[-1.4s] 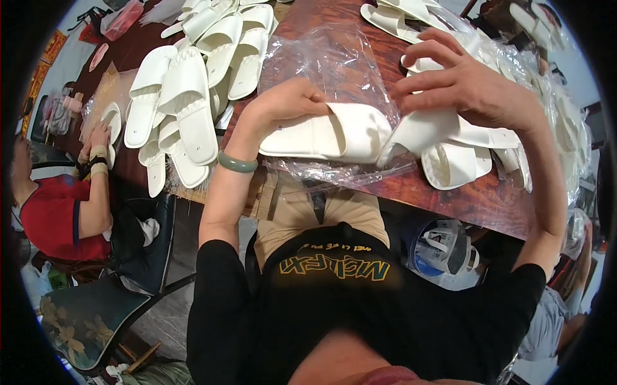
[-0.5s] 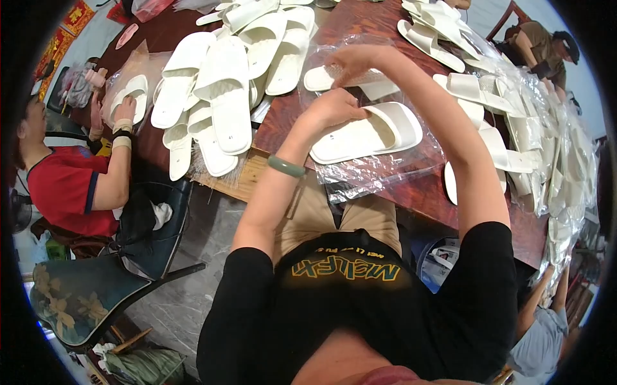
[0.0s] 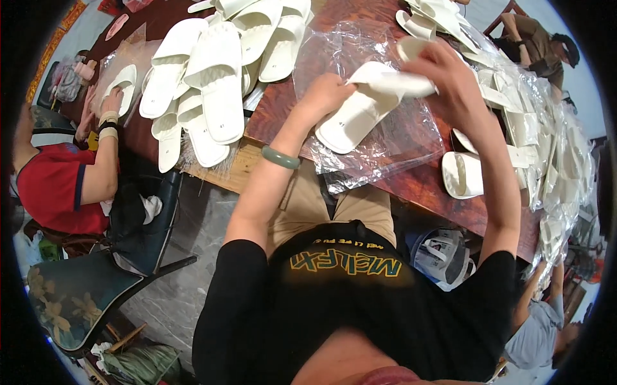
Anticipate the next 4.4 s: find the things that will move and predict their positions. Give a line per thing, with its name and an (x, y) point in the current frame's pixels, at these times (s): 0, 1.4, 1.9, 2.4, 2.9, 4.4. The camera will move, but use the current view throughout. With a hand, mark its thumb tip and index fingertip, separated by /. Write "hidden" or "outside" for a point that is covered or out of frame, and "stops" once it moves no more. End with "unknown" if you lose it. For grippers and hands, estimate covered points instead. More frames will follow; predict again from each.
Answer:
white slipper: (359, 108) (372, 100) (368, 91) (371, 98) (387, 120) (373, 120)
white slipper: (403, 85) (408, 138) (399, 128) (412, 129) (427, 137) (417, 137)
clear plastic bag: (371, 130) (338, 97) (333, 70) (338, 64) (355, 80) (335, 77)
left hand: (355, 88)/(340, 94) (308, 74)/(300, 82) (297, 63)/(283, 69) (299, 63)/(283, 69) (322, 63)/(322, 69) (289, 56)/(284, 59)
right hand: (420, 87)/(408, 68) (400, 99)/(402, 87) (388, 100)/(390, 90) (401, 90)/(402, 87) (414, 109)/(403, 101) (411, 111)/(404, 104)

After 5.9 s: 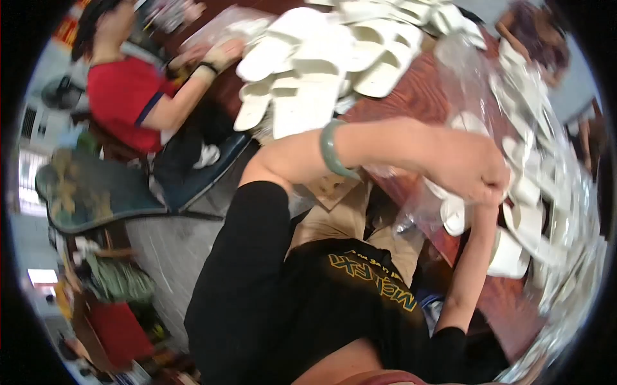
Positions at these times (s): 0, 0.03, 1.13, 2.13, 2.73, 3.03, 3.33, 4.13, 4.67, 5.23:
white slipper: (465, 125) (442, 186) (442, 152) stops
white slipper: (457, 207) (455, 206) (469, 184) stops
clear plastic bag: (461, 106) (460, 102) (412, 89) (453, 50) (320, 28) (317, 29) (267, 26) (233, 33) (227, 35) (213, 34)
left hand: (493, 197)/(484, 182) (497, 189)/(492, 175) (417, 156)/(414, 150) (393, 48)/(400, 56) (316, 45)/(319, 51) (295, 53)/(296, 58) (260, 54)/(261, 53) (223, 52)/(221, 52) (229, 55)/(219, 56) (244, 62)/(241, 61)
right hand: (482, 168)/(483, 159) (477, 165)/(478, 156) (424, 161)/(460, 128) (530, 173)/(512, 143) (481, 153)/(472, 142) (460, 150)/(461, 147) (452, 152)/(452, 149) (451, 152)/(451, 151) (446, 154)/(446, 151) (449, 165)/(448, 161)

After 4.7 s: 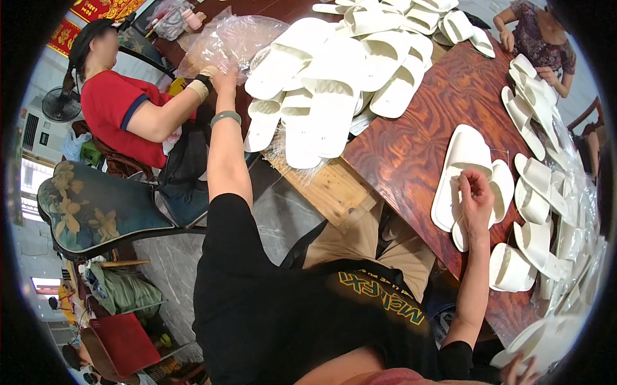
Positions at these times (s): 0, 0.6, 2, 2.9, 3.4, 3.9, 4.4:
white slipper: (459, 176) (459, 176) (450, 158) (462, 162) (462, 169) stops
clear plastic bag: (234, 43) (220, 42) (234, 45) stops
white slipper: hidden (512, 145) (517, 161) (518, 153) stops
white slipper: hidden (533, 199) (530, 213) (546, 192) stops
thin plastic tie string: (496, 156) hidden hidden hidden hidden hidden (463, 202)
left hand: (236, 65)/(226, 66) (253, 71)/(249, 70) (474, 192)/(463, 176) (486, 191)/(471, 183) (475, 182)/(470, 166) (466, 215)/(470, 218) (459, 197)/(458, 206)
right hand: (462, 178)/(462, 174) (464, 188)/(464, 185) (524, 175)/(524, 166) (498, 188)/(503, 166) (463, 202)/(467, 191) (483, 186)/(482, 187) (475, 198)/(473, 198)

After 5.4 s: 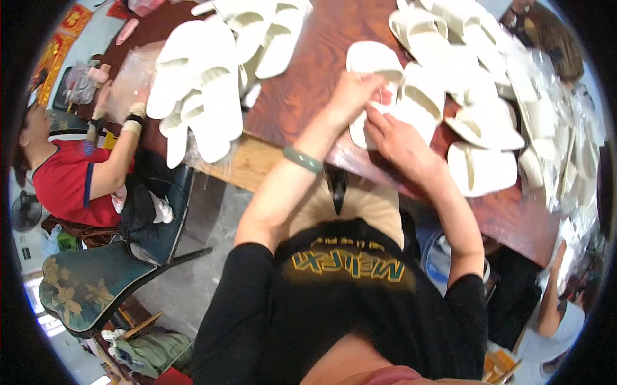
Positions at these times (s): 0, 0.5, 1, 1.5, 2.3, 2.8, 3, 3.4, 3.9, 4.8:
white slipper: (372, 89) (379, 89) (372, 114) (358, 135) (358, 145) stops
white slipper: (420, 104) (420, 104) (420, 104) (420, 104) (420, 104) (420, 104) (420, 104) (420, 104) (415, 149) (415, 149)
thin plastic tie string: hidden hidden hidden hidden (401, 95) (409, 145) (406, 155) (393, 167) (404, 96) (409, 87)
left hand: (386, 79)/(389, 87) (388, 88)/(389, 98) (403, 78)/(387, 73) (348, 67)/(351, 56) (417, 68)/(415, 75) (413, 91)/(410, 98) (410, 89)/(410, 93) (411, 91)/(415, 93) (408, 82)/(410, 86) (402, 68)/(405, 70)
right hand: (381, 141)/(378, 128) (387, 158)/(381, 147) (385, 140)/(388, 132) (377, 151)/(374, 138) (379, 149)/(376, 137) (432, 169)/(418, 161) (437, 180)/(415, 187) (415, 197)/(405, 215) (422, 144)/(424, 155) (433, 117)/(439, 117)

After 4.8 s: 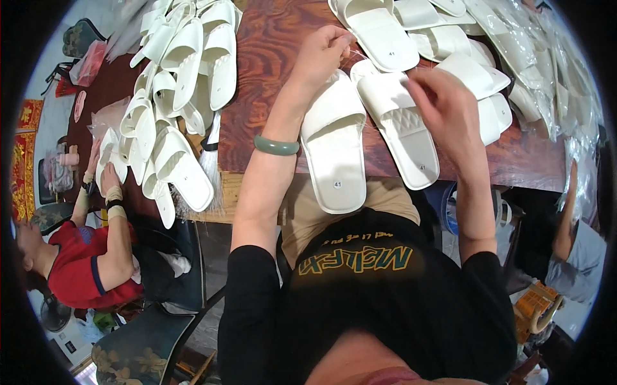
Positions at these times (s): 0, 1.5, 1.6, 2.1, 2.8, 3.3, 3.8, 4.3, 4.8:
white slipper: (335, 141) (335, 141) (335, 141) (335, 141) (335, 141) (335, 141) (335, 141) (335, 131) (305, 131)
white slipper: (396, 123) (396, 123) (396, 123) (396, 123) (396, 123) (396, 123) (396, 123) (396, 123) (367, 134)
thin plastic tie string: (366, 58) (361, 37) (362, 37) (362, 38) (364, 39) (361, 41) hidden hidden hidden
left hand: (350, 39)/(355, 40) (358, 37)/(364, 33) (356, 35)/(363, 31) (356, 39)/(364, 36) (358, 38)/(365, 36) (359, 40)/(364, 37) (281, 8)/(284, 3) (368, 175)/(355, 161) (341, 115)/(325, 127)
right hand: (404, 84)/(411, 81) (370, 45)/(364, 52) (370, 45)/(365, 52) (370, 44)/(365, 53) (369, 44)/(363, 55) (368, 47)/(362, 55) (380, 31)/(367, 35) (392, 28)/(376, 35) (395, 24)/(380, 29)

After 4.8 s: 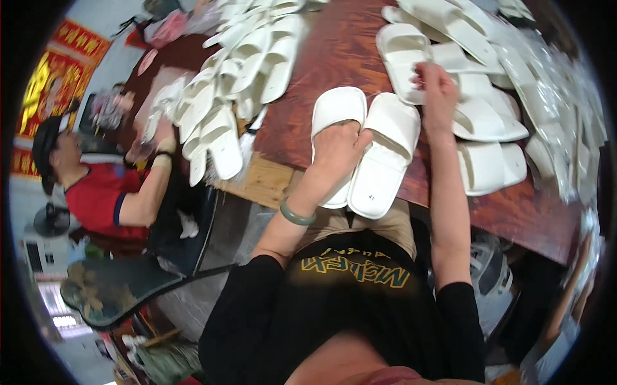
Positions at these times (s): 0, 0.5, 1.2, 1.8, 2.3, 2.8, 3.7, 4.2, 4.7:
white slipper: (336, 140) (207, 79) (204, 97) stops
white slipper: (385, 154) (228, 69) (231, 83) stops
white slipper: (405, 63) (405, 63) (405, 63) (387, 69) (373, 106) (344, 123) (331, 120) stops
white slipper: (458, 58) (458, 58) (457, 61) (451, 60) (394, 53) (389, 81) (382, 123) stops
left hand: (366, 131)/(351, 138) (205, 68)/(205, 75) (318, 46)/(319, 53) (371, 68)/(360, 81) (357, 93)/(344, 98) (327, 118)/(317, 126) (313, 114)/(324, 119) (322, 131)/(338, 119) (339, 150)/(352, 159)
right hand: (428, 64)/(416, 67) (393, 82)/(392, 86) (440, 52)/(442, 33) (435, 61)/(425, 40) (364, 56)/(363, 54) (365, 128)/(363, 112) (362, 139)/(363, 126) (340, 146)/(340, 141) (348, 119)/(353, 107)

